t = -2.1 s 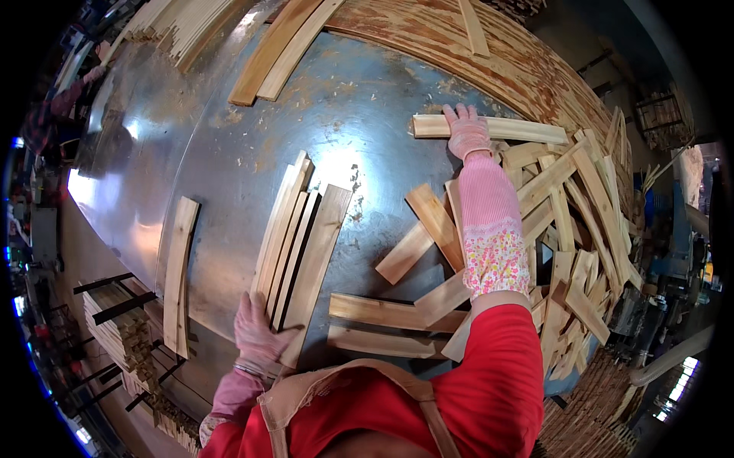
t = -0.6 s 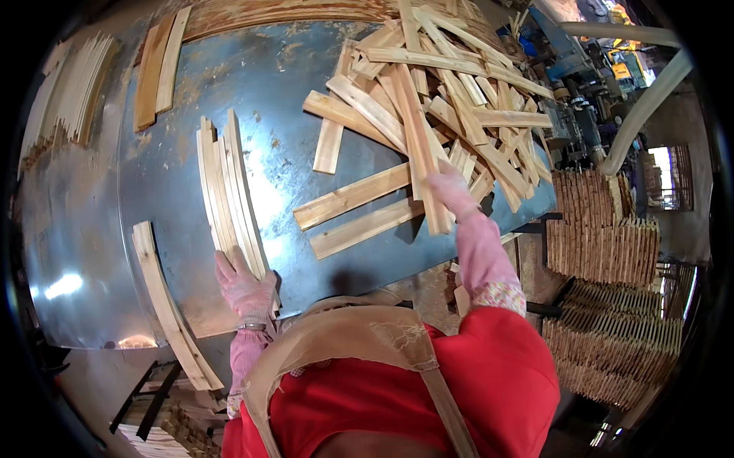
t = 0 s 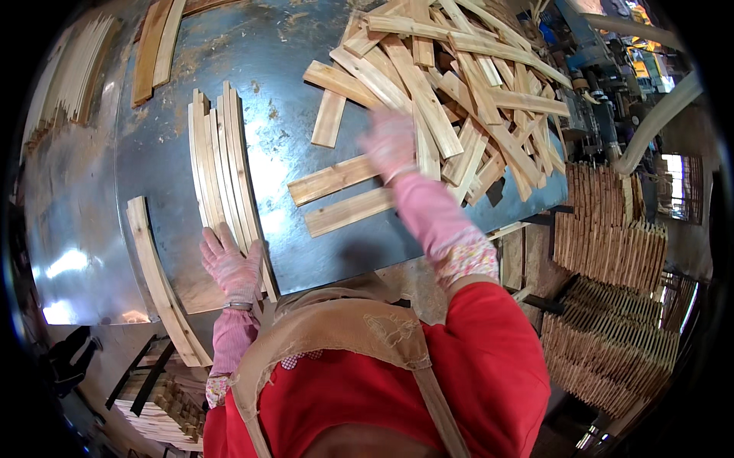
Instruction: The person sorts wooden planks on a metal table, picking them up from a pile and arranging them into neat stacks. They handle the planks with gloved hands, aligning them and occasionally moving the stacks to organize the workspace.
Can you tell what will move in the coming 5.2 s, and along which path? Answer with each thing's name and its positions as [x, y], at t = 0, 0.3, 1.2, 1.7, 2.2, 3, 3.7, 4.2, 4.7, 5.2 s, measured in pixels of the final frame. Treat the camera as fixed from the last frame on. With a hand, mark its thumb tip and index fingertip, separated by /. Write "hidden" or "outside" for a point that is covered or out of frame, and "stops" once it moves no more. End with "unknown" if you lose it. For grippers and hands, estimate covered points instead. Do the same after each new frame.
bundle of wooden planks: [226, 183] [226, 183] [226, 183] [226, 183] [235, 195] [238, 199] [236, 180] [174, 109] [217, 203] [215, 201]
knotty wooden plank: [342, 176] [342, 176] [342, 176] [344, 147] [260, 191] hidden hidden hidden hidden hidden
light wooden plank: [422, 97] [426, 91] [253, 191] hidden hidden hidden hidden hidden hidden hidden
left hand: [258, 244]/[220, 222] [277, 231]/[248, 203] [178, 206]/[169, 197] [204, 230]/[192, 215] [207, 223]/[202, 216] [207, 223]/[202, 216] [214, 192]/[191, 183] [145, 157]/[124, 137] [195, 266]/[179, 234] [213, 248]/[183, 236]
right hand: [365, 141]/[377, 122] [422, 135]/[444, 104] [260, 227]/[279, 197] [377, 158]/[374, 125] [265, 192]/[275, 171] [358, 218]/[349, 183] [238, 141]/[251, 129] [197, 130]/[203, 95] [274, 241]/[262, 210] [211, 110]/[217, 86]

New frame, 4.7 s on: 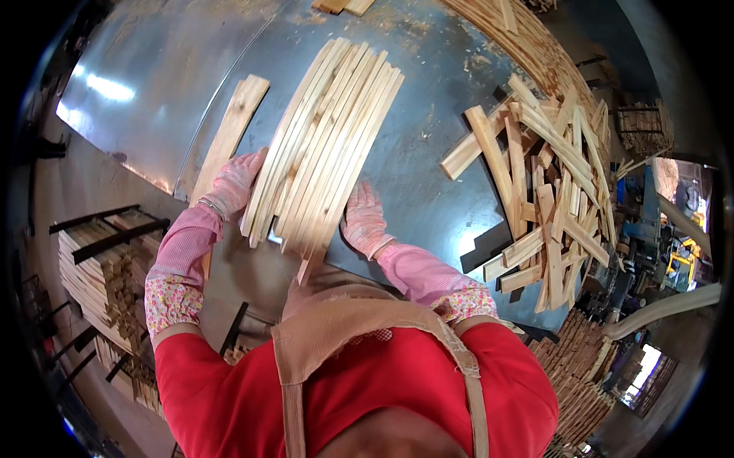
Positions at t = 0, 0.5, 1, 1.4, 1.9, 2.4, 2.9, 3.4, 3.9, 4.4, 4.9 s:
tan wooden plank: hidden hidden [370, 79] [257, 151] [230, 134] [289, 114] [281, 119] [284, 136] stops
golden wooden plank: [493, 166] [493, 166] [493, 166] [493, 166] [493, 166] [493, 166] [493, 166] [471, 127] [358, 136] [368, 129] hidden
tan wooden plank: hidden hidden hidden hidden [521, 166] [521, 166] [521, 166] [521, 166] [496, 156] [435, 161] [541, 345]
left hand: [257, 183]/[264, 145] [295, 181]/[273, 150] [350, 168]/[336, 145] [254, 160]/[256, 120] [216, 208]/[190, 182] [266, 196]/[236, 161] [267, 194]/[235, 151] [432, 186]/[426, 166] [332, 189]/[330, 159] [398, 186]/[407, 157] [461, 189]/[468, 163]
right hand: [344, 214]/[355, 182] [379, 72]/[394, 57] [360, 58]/[379, 38] [302, 125]/[298, 105] [383, 187]/[389, 172] [442, 179]/[448, 166] [356, 187]/[365, 161] [466, 164]/[480, 146] [454, 188]/[485, 178] [451, 225]/[474, 195] [524, 345]/[519, 346]

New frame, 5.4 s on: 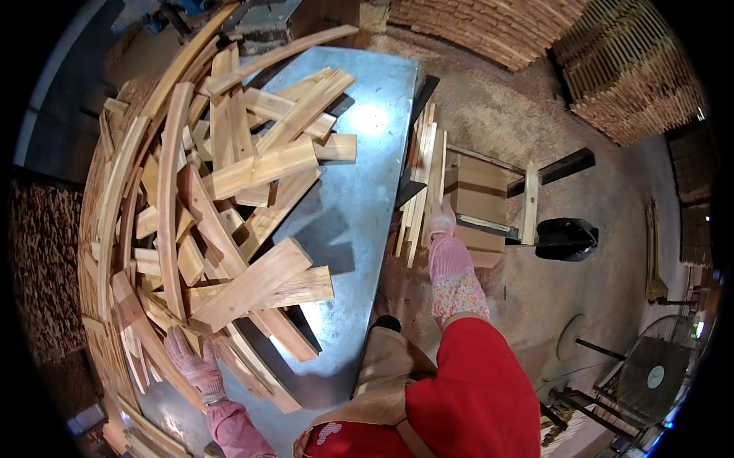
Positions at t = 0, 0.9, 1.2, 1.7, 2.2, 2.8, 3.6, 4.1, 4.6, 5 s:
rough knotty plank: hidden [229, 357] [275, 379] [289, 423] [132, 398] [92, 340] stops
reddish wooden plank: hidden [174, 368] [174, 368] [210, 425] [198, 398] [234, 446] [251, 449] hidden hidden hidden
light wooden plank: hidden hidden [138, 309] [138, 309] [138, 309] [128, 317] [242, 421] [241, 447] hidden hidden
grained wooden plank: hidden hidden [158, 364] [158, 364] [158, 364] [158, 364] [160, 310] [221, 407] hidden hidden
knotty golden plank: hidden hidden hidden hidden hidden hidden hidden hidden [142, 281] [184, 321]
left hand: [205, 339]/[174, 325] [262, 447]/[239, 441] outside/[278, 452] outside [161, 439]/[159, 444] [260, 448]/[256, 452] [274, 446]/[273, 440] outside outside [236, 408]/[229, 398]
right hand: [435, 204]/[436, 203] [242, 377]/[253, 383] [256, 414]/[263, 407] [233, 410]/[211, 401] [236, 394]/[224, 379] [153, 315]/[134, 296] [158, 312]/[143, 305] [204, 421]/[206, 409] [151, 345]/[149, 332] [186, 360]/[175, 327]

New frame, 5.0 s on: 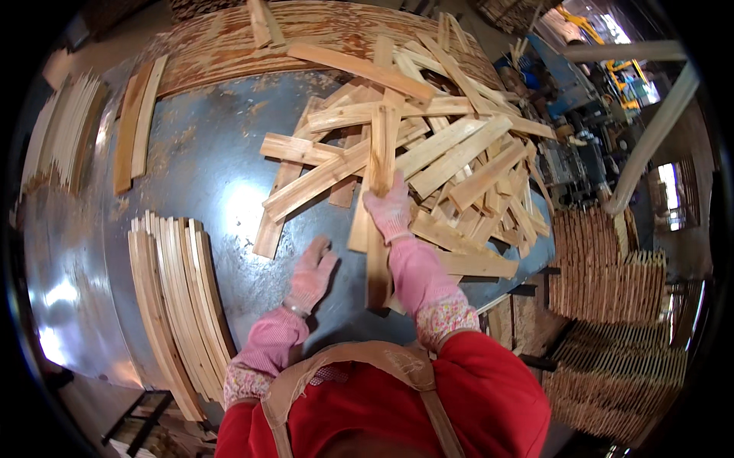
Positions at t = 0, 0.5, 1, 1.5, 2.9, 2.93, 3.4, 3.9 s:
knotty golden plank: [380, 172] [272, 247] [160, 305] [164, 331] stops
orange wooden plank: [361, 71] [361, 71] [361, 71] [319, 129] [130, 135] stops
wooden plank: hidden hidden hidden hidden [298, 182] [280, 187] [216, 278] [217, 284]
grained wooden plank: [333, 174] [333, 174] [333, 174] [333, 174] [333, 174] [333, 174] [333, 174] [280, 232]
wide pale plank: [436, 147] [436, 147] [436, 147] [436, 147] [436, 147] [436, 147] [373, 157] [300, 184]
left hand: [330, 256]/[321, 242] [268, 290]/[274, 267] [189, 373]/[157, 361] [261, 237]/[259, 231] [300, 243]/[289, 229] [299, 249]/[291, 237] [238, 333]/[215, 324] [280, 277]/[256, 255]
right hand: [370, 189]/[395, 172] [272, 259]/[258, 261] [298, 147]/[299, 125] [352, 159]/[364, 153] [284, 169]/[290, 158] [270, 175]/[273, 165] [313, 230]/[301, 200] [350, 243]/[342, 215]

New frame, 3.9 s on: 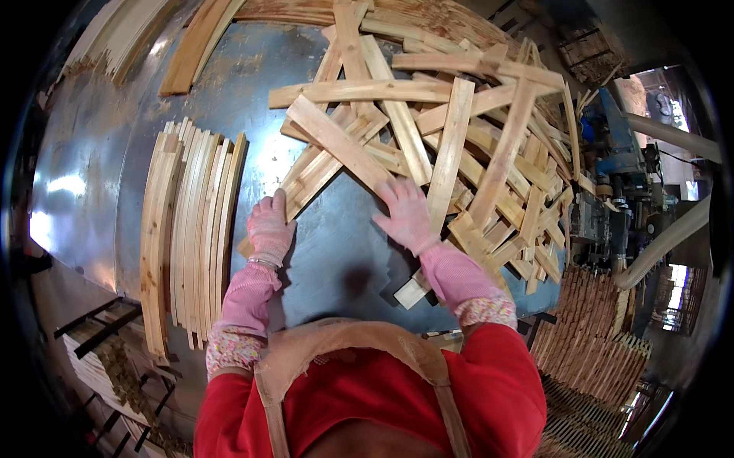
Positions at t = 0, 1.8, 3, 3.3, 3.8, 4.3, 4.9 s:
wide pale plank: hidden [247, 178] [157, 214] [152, 246] stops
wooden plank: hidden [290, 128] [211, 199] [211, 199] [211, 199] hidden hidden
pale wooden plank: hidden hidden [345, 102] [338, 100] [288, 174] [256, 209] hidden
tan wooden plank: hidden hidden [314, 145] [314, 145] [316, 150] [301, 206] [265, 206]
knotty wooden plank: hidden hidden [304, 74] [304, 74] [304, 74] [304, 74] [295, 53]
left hand: [295, 226]/[279, 196] [239, 257]/[239, 249] [157, 267]/[131, 255] [182, 248]/[151, 228] [285, 242]/[275, 231] [260, 304]/[240, 288] [254, 297]/[241, 275]
right hand: [376, 217]/[379, 187] [295, 83]/[308, 74] [357, 195]/[365, 162] [383, 162]/[389, 139] [343, 169]/[346, 137] [294, 187]/[310, 189] [313, 102]/[336, 86]

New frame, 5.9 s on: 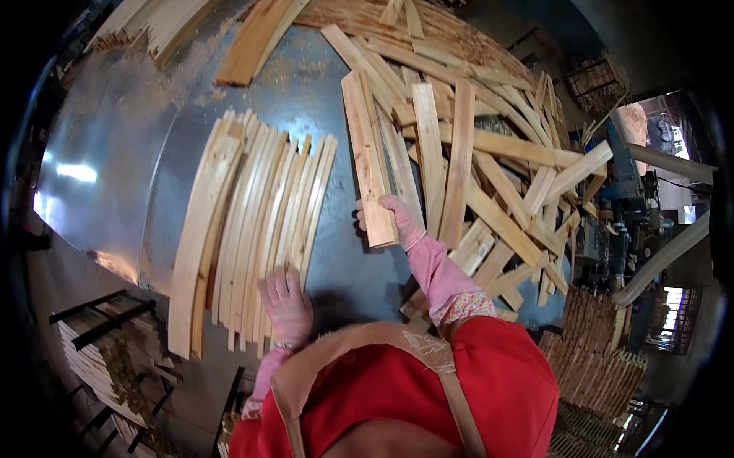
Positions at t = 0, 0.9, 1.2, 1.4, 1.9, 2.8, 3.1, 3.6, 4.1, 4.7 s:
knotty wooden plank: [367, 158] [364, 177] hidden hidden hidden hidden hidden hidden hidden hidden
knotty wooden plank: [380, 155] [341, 182] [328, 191] [280, 234] [186, 217] [214, 162] hidden hidden hidden hidden
light wooden plank: [356, 60] [356, 60] [356, 60] [356, 60] [349, 58] [244, 173] [194, 220] [194, 247] [196, 259] [196, 259]
pale wooden plank: [429, 149] [429, 149] [429, 149] [429, 149] [429, 149] [429, 149] [411, 129] [311, 233] [324, 220] hidden
reddish wooden plank: [459, 160] [459, 160] [459, 160] [459, 160] [459, 160] [459, 160] [459, 160] [459, 160] [422, 187] hidden
long wooden plank: [401, 166] [401, 166] [401, 166] [401, 166] [401, 166] [401, 166] [401, 166] [401, 166] [401, 166] [380, 198]
left hand: [303, 295]/[292, 269] [345, 288]/[308, 249] [337, 286]/[338, 245] [253, 250]/[268, 218] [199, 280]/[163, 268] [209, 242]/[183, 198] [195, 281]/[162, 257] [217, 288]/[183, 266] [338, 304]/[323, 274] [326, 300]/[321, 275]
right hand: [381, 197]/[361, 196] [320, 287]/[313, 274] [339, 216]/[334, 203] [333, 240]/[317, 229] [362, 99]/[379, 81] [394, 159]/[410, 128] [415, 169]/[429, 149] [315, 245]/[323, 228] [406, 225]/[418, 204] [364, 250]/[374, 239]

